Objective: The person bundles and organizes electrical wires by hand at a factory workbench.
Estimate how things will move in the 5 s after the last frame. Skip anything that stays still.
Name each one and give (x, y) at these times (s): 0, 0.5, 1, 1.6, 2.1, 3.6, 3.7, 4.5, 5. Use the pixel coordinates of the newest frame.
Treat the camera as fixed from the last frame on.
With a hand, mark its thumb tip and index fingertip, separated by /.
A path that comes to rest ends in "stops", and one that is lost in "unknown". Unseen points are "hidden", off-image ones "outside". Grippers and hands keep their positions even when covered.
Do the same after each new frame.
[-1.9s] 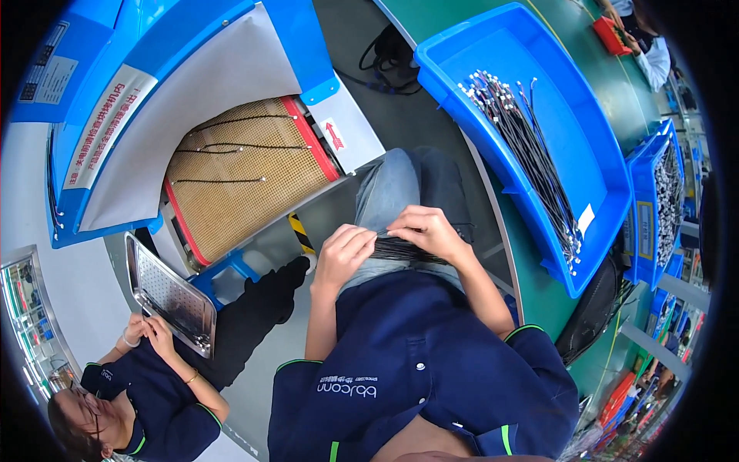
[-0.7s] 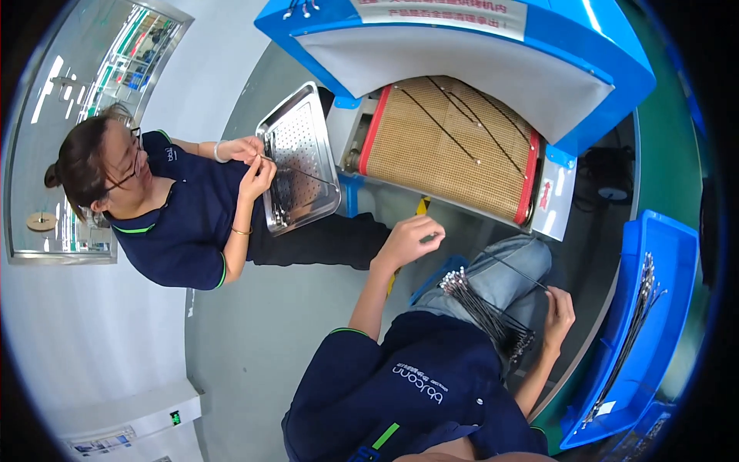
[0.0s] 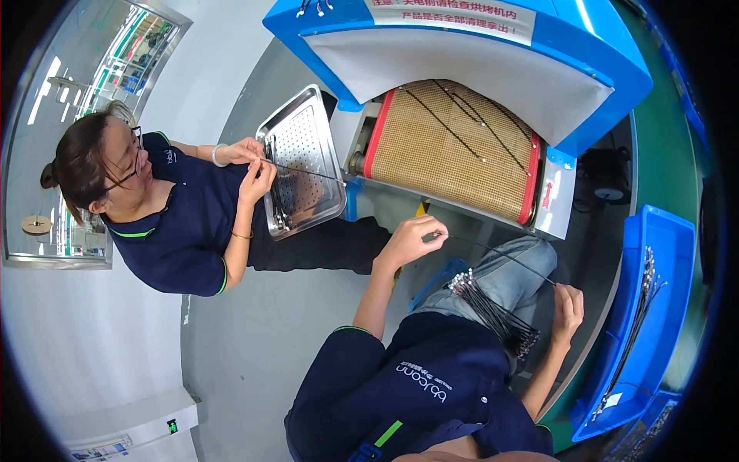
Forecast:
black wire with white connectors: (506, 255) (489, 256) (480, 261) (477, 262) (475, 260) (475, 266) (475, 265) (477, 189) (469, 160)
left hand: (443, 236)/(442, 233) (448, 240)/(448, 236) (464, 252)/(464, 249) (469, 254)/(469, 251) (469, 245)/(469, 240) (468, 255)/(471, 252) (469, 256)/(471, 253) (468, 179)/(466, 174) (470, 190)/(472, 173)
right hand: (557, 288)/(560, 284) (566, 286)/(570, 279) (577, 298)/(582, 293) (574, 309)/(578, 306) (568, 313)/(573, 310) (569, 315)/(574, 310) (569, 317)/(574, 314) (560, 263)/(565, 261) (556, 271)/(562, 265)

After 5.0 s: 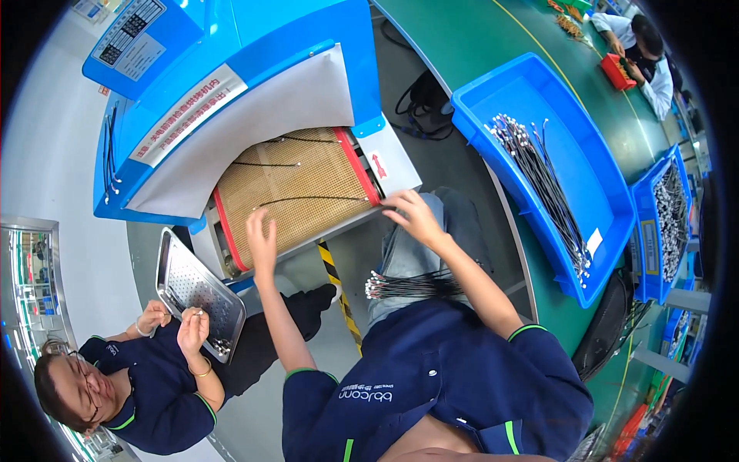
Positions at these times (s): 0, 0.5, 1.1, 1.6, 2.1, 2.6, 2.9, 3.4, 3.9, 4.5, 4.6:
black wire with white connectors: hidden hidden hidden (368, 281) (366, 274) (361, 278) (362, 282) (401, 257) (433, 248) (430, 237) (430, 235)
left hand: (276, 222)/(268, 210) (369, 295)/(368, 268) (351, 289)/(347, 270) (335, 289)/(333, 284) (347, 285)/(345, 280) (344, 286)/(343, 284) (345, 284)/(346, 291) (368, 263)/(366, 255) (393, 259)/(392, 253) (387, 252)/(387, 248) (377, 252)/(376, 248)
right hand: (387, 215)/(388, 206) (405, 292)/(406, 274) (388, 282)/(392, 276) (385, 278)/(388, 273) (366, 276)/(359, 270) (356, 278)/(352, 274) (357, 282)/(352, 280) (383, 260)/(380, 255) (404, 256)/(404, 250) (430, 240)/(430, 236) (437, 236)/(438, 231)

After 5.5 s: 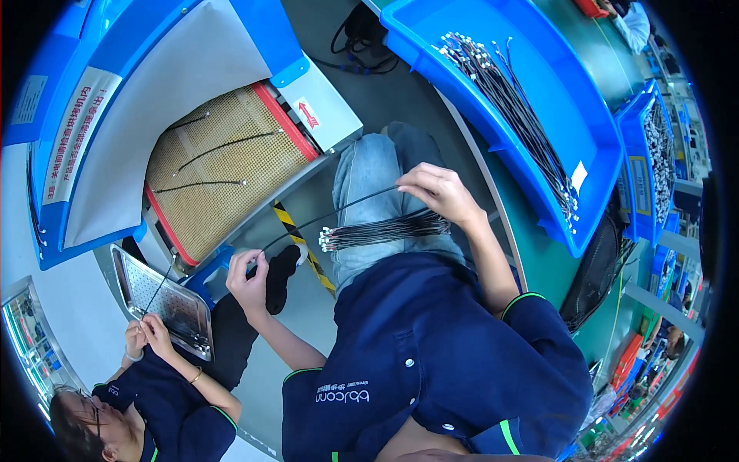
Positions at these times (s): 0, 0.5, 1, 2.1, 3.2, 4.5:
black wire with white connectors: (329, 214) (325, 217) (320, 224) (223, 160) (230, 135) (230, 135)
black wire with white connectors: hidden hidden hidden hidden (371, 220) (378, 202)
left hand: (259, 252)/(255, 250) (254, 256)/(250, 253) (247, 260)/(244, 258) (170, 173)/(163, 166) (317, 233)/(318, 227) (333, 224)/(330, 220)
right hand: (404, 191)/(400, 182) (400, 191)/(398, 183) (396, 203)/(397, 197) (286, 162)/(287, 152) (370, 219)/(374, 215) (360, 215)/(355, 210)

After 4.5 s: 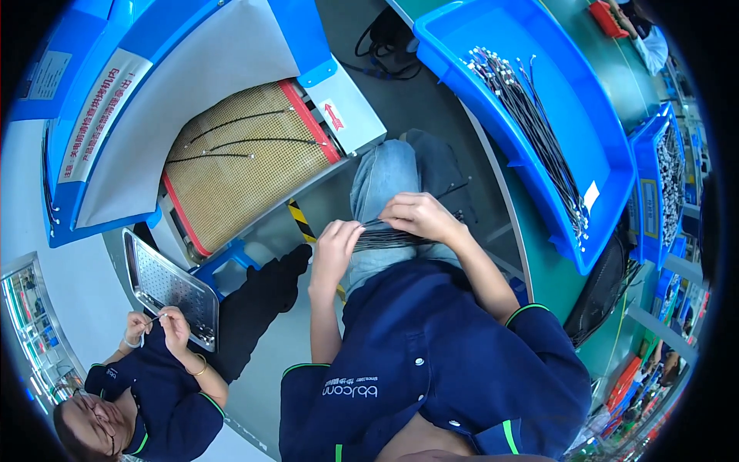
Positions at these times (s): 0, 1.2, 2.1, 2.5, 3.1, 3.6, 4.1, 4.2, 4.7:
black wire with white connectors: (406, 210) (415, 221) (418, 218) (408, 214) (378, 211) (375, 215) (373, 220) (374, 222) (369, 228)
left hand: (362, 228)/(359, 224) (371, 235)/(369, 227) (372, 234)/(371, 228) (348, 235)/(347, 231) (310, 245)/(307, 241) (307, 250)/(304, 247) (300, 252)/(297, 250) (298, 254)/(296, 251) (293, 256)/(290, 253)
right hand: (389, 222)/(384, 216) (385, 236)/(381, 229) (391, 230)/(389, 224) (412, 216)/(411, 210) (445, 204)/(443, 196) (445, 202)/(442, 195) (442, 204)/(440, 195) (443, 205)/(442, 199) (440, 212)/(442, 208)

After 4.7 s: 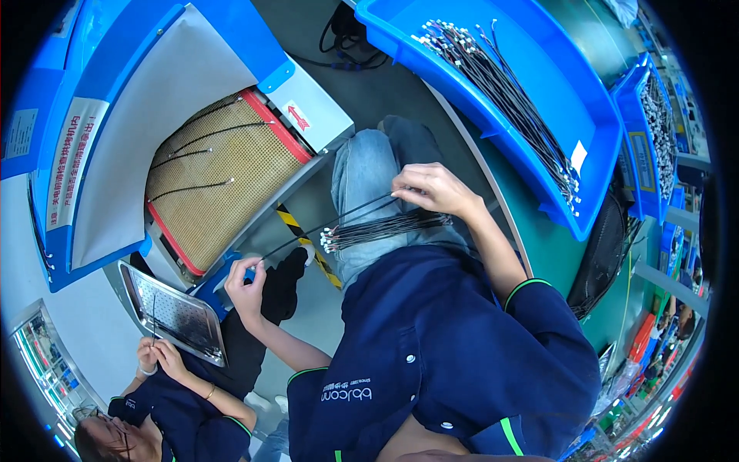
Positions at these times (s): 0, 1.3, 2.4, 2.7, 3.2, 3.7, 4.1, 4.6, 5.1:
black wire with white connectors: (326, 223) (235, 164) stops
black wire with white connectors: hidden hidden (394, 201) (399, 200) (401, 204) (397, 209) (398, 207) (350, 198) (338, 205)
left hand: (260, 262)/(256, 260) (206, 218)/(199, 209) (342, 233)/(339, 227) (347, 229)/(342, 222) (354, 233)/(351, 225) (349, 229)/(345, 224) (343, 226)/(340, 222) (293, 241)/(288, 238) (283, 247)/(279, 246)
right hand: (397, 194)/(400, 188) (358, 204)/(358, 194) (380, 210)/(377, 204) (369, 218)/(366, 212) (364, 229)/(362, 222) (367, 222)/(361, 216) (370, 216)/(361, 210) (406, 184)/(403, 177) (413, 184)/(408, 176)

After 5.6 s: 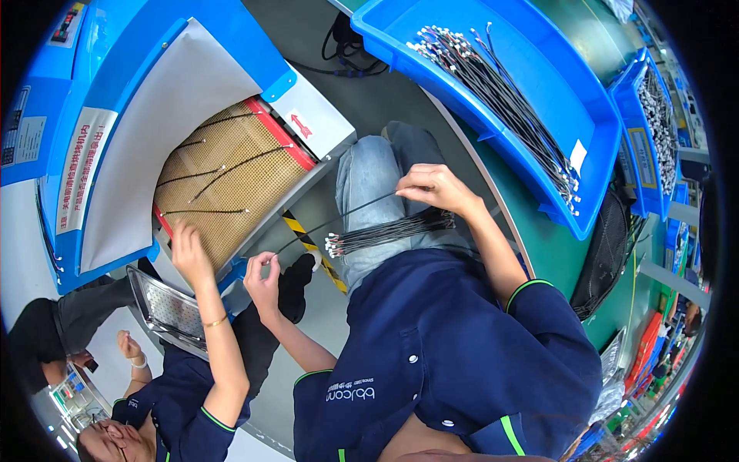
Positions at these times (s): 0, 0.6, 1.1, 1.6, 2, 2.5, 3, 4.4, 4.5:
black wire with white connectors: (336, 218) (262, 207) (221, 188) (231, 175) stops
black wire with white connectors: hidden hidden hidden hidden (381, 233) (395, 226) (393, 209) (398, 216) (399, 216)
left hand: (273, 260)/(269, 258) (190, 257)/(186, 255) (154, 233)/(150, 229) (219, 252)/(213, 239) (333, 251)/(331, 243) (345, 249)/(341, 244) (340, 243)/(331, 231) (346, 239)/(342, 235) (345, 238)/(341, 234)
right hand: (399, 194)/(397, 188) (300, 195)/(302, 188) (237, 190)/(236, 180) (361, 252)/(363, 238) (380, 231)/(382, 226) (383, 231)/(378, 224) (381, 218)/(379, 214) (369, 228)/(368, 221) (371, 229)/(369, 220)

